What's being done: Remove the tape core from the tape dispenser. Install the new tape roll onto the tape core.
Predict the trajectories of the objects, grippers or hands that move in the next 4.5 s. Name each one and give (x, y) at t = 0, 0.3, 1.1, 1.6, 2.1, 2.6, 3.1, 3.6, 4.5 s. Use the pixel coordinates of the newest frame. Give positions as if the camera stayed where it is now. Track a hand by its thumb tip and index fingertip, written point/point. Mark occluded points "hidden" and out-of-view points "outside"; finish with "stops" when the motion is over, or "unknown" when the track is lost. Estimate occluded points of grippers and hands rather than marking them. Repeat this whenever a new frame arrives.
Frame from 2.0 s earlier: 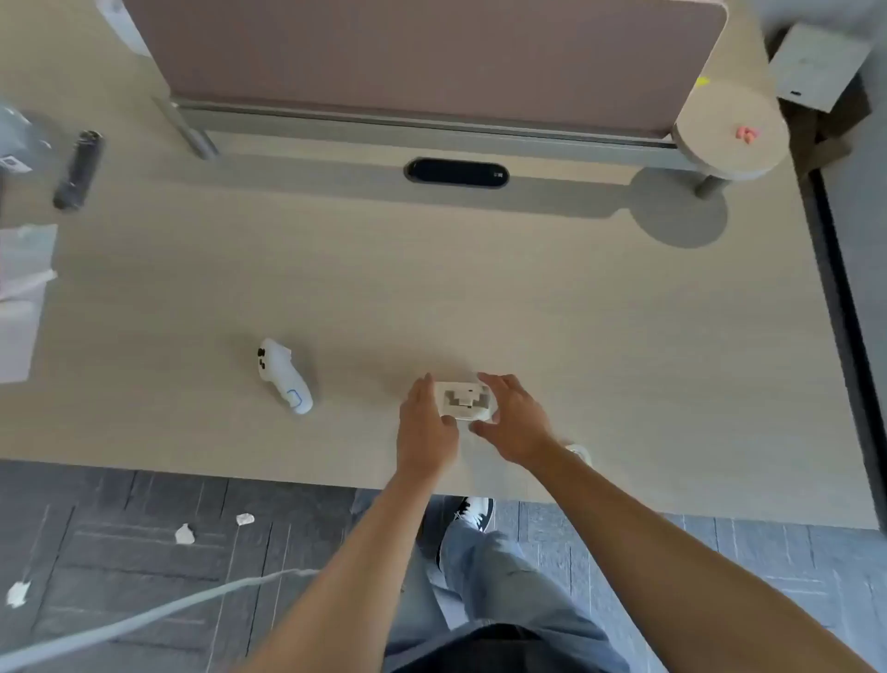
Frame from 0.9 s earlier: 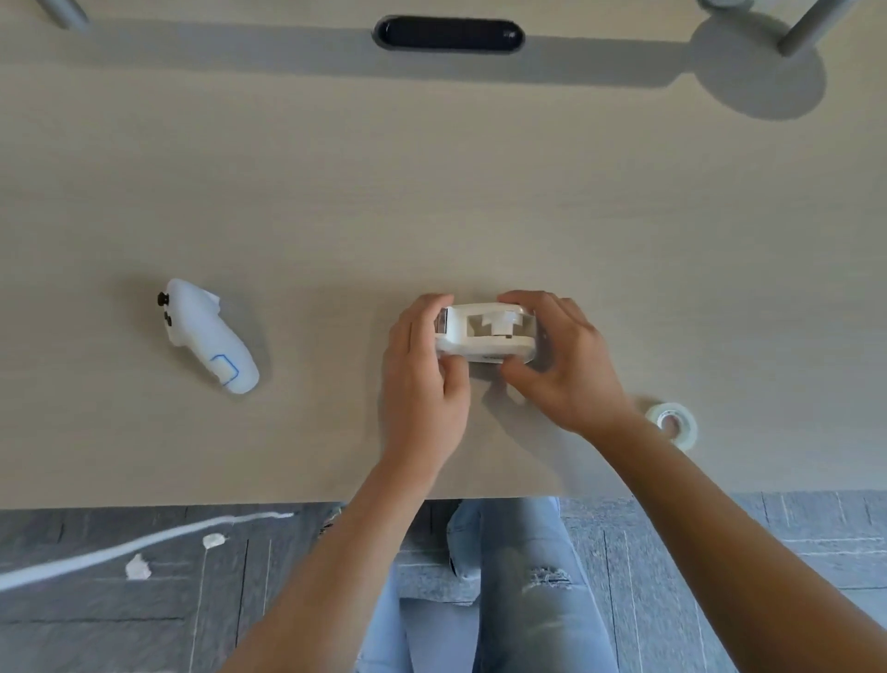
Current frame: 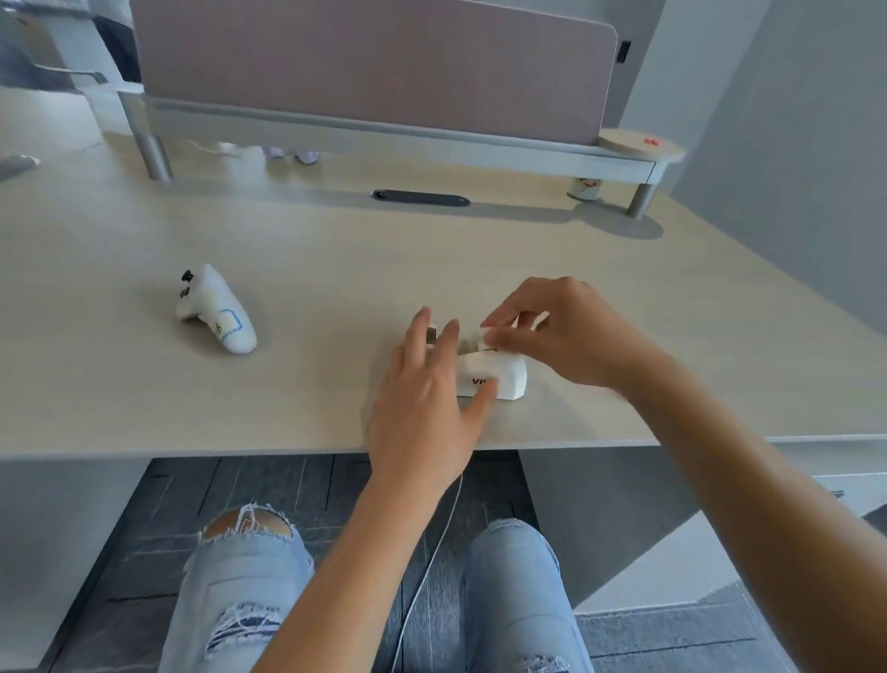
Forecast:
white VIVID tape dispenser: (480, 369) (479, 367) (460, 363) stops
white square tape core: (485, 340) (488, 337) (569, 307) (633, 331) (731, 377) (688, 361) (693, 358) (688, 367) (648, 333)
empty tape ring: (484, 336) (486, 333) (560, 301) (617, 332) (631, 377) (613, 341) (624, 346) (624, 346) hidden
full clear tape roll: (640, 388) (640, 388) (640, 388) (640, 388) (640, 388) (640, 388) (649, 391) (625, 409) (609, 333)
left hand: (496, 373)/(456, 314) (490, 367)/(458, 319) (565, 298)/(558, 288) (612, 326)/(622, 334) (622, 365)/(629, 359) (596, 324)/(607, 326) (664, 424)/(662, 387) (632, 415)/(622, 428) (611, 336)/(632, 331)
right hand: (490, 333)/(486, 330) (500, 325)/(497, 328) (599, 303)/(583, 294) (640, 343)/(644, 325) (742, 379)/(746, 370) (697, 363)/(693, 354) (701, 362)/(696, 352) (701, 371)/(692, 362) (655, 350)/(665, 320)

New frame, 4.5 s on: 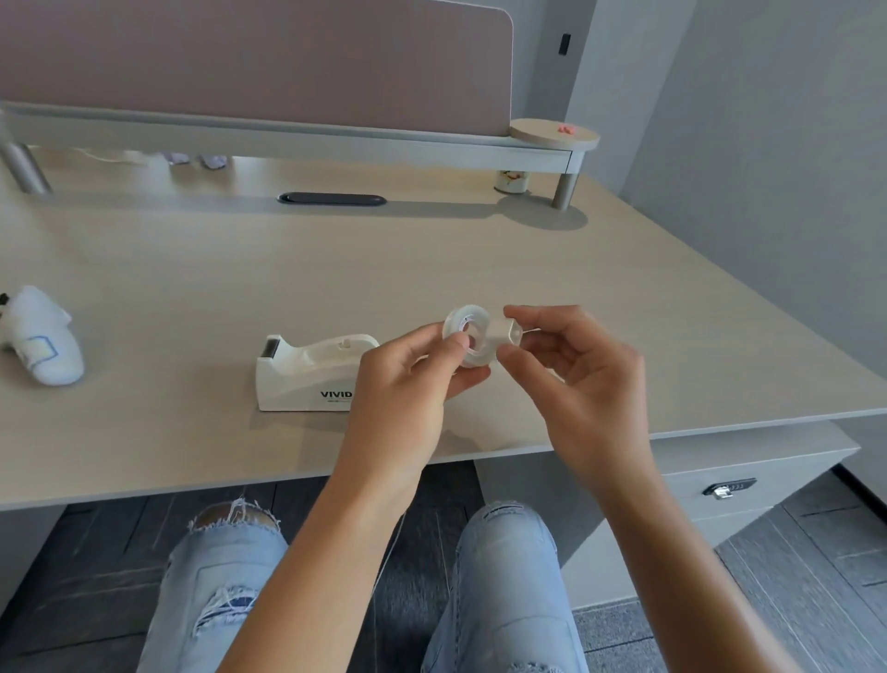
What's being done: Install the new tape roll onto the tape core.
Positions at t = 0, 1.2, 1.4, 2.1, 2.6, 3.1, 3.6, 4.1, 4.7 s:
white square tape core: (507, 333) (474, 344) (478, 348) (479, 350) (474, 352) (480, 357) stops
full clear tape roll: (470, 334) (460, 346) (465, 350) (464, 354) (463, 352) (469, 352) (472, 358) stops
left hand: (458, 339)/(482, 333) (453, 351)/(476, 347) (454, 358)/(480, 356) (468, 358)/(483, 359) (469, 373)/(473, 354) (474, 371)/(476, 352) (475, 363)/(479, 357) (467, 370)/(472, 351) (470, 366)/(472, 350)
right hand: (507, 352)/(510, 319) (484, 358)/(482, 320) (485, 360)/(490, 330) (489, 367)/(485, 331) (493, 365)/(487, 345) (502, 356)/(490, 343) (515, 345)/(514, 328) (499, 369)/(494, 350) (498, 367)/(498, 348)

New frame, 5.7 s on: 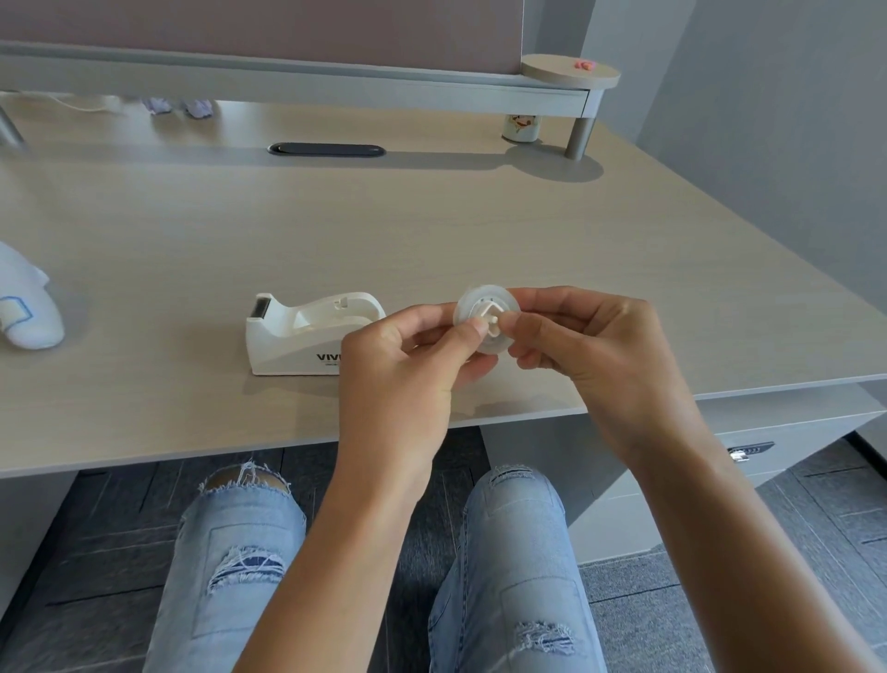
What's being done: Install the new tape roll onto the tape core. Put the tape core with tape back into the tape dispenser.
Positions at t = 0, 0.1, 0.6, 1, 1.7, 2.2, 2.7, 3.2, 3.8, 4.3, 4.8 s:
white square tape core: (491, 319) (488, 315) (451, 286) (349, 278) (354, 264) (346, 302) (333, 306) (338, 311) (334, 315) (335, 316) (327, 318)
full clear tape roll: (486, 318) (483, 316) (454, 282) (347, 275) (356, 260) (349, 296) (336, 297) (338, 301) (333, 306) (329, 306) (321, 308)
left hand: (477, 325)/(478, 315) (472, 319)/(459, 307) (361, 285)/(370, 275) (328, 290)/(296, 238) (253, 317)/(227, 264) (317, 322)/(306, 282) (308, 303)/(312, 292) (301, 323)/(285, 282) (300, 322)/(281, 282) (299, 321)/(271, 277) (303, 319)/(273, 278)
right hand: (509, 317)/(508, 301) (511, 319)/(514, 288) (462, 283)/(455, 286) (376, 283)/(358, 276) (358, 268)/(373, 263) (351, 305)/(358, 293) (336, 305)/(347, 292) (348, 307)/(351, 292) (349, 306)/(348, 296) (347, 303)/(346, 297) (336, 304)/(336, 299)

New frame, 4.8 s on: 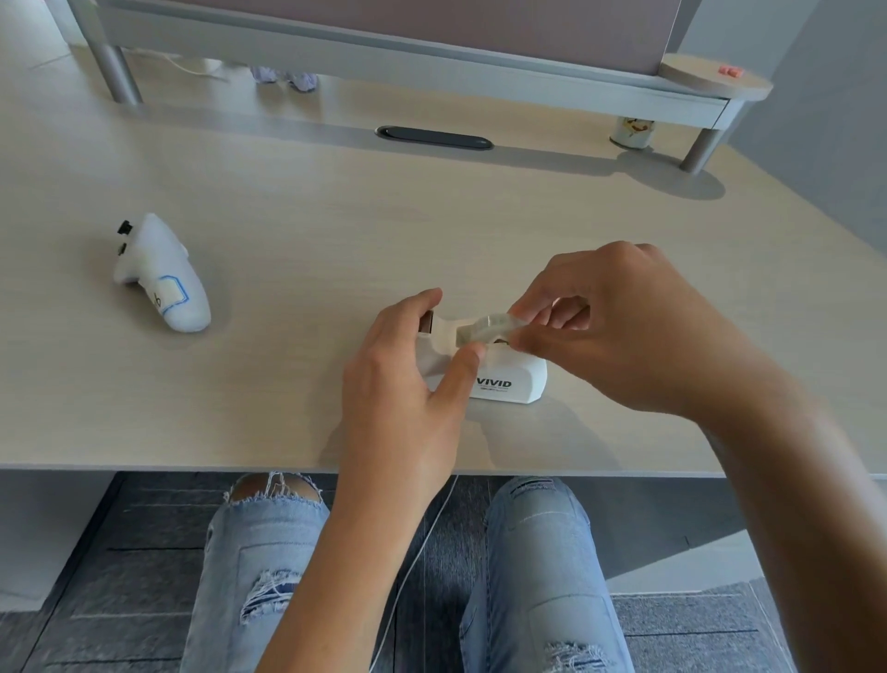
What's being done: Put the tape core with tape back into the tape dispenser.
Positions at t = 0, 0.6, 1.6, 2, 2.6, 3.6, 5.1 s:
full clear tape roll: (493, 330) (494, 328) (511, 324) (513, 324) (515, 327) (511, 329) (498, 329)
left hand: (471, 339)/(439, 289) (475, 345)/(460, 302) (495, 305)/(509, 303) (504, 309)/(507, 312) (472, 305)/(474, 318) (467, 308)/(464, 302) (470, 314)/(477, 307)

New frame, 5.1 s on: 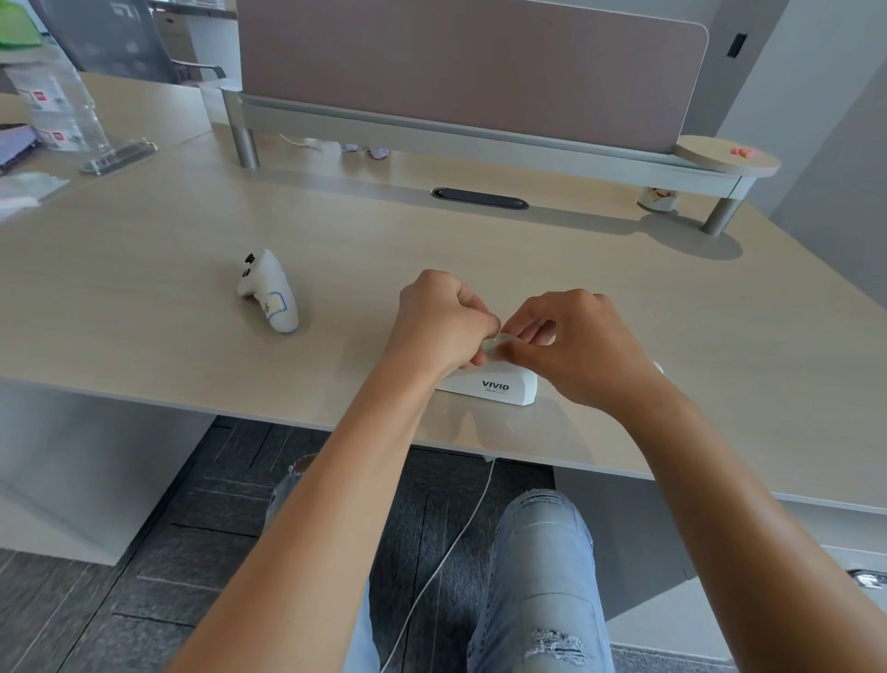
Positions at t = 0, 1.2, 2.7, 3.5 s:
left hand: (479, 331)/(484, 326) (451, 318)/(454, 295) (408, 331)/(397, 313) (419, 349)/(415, 330)

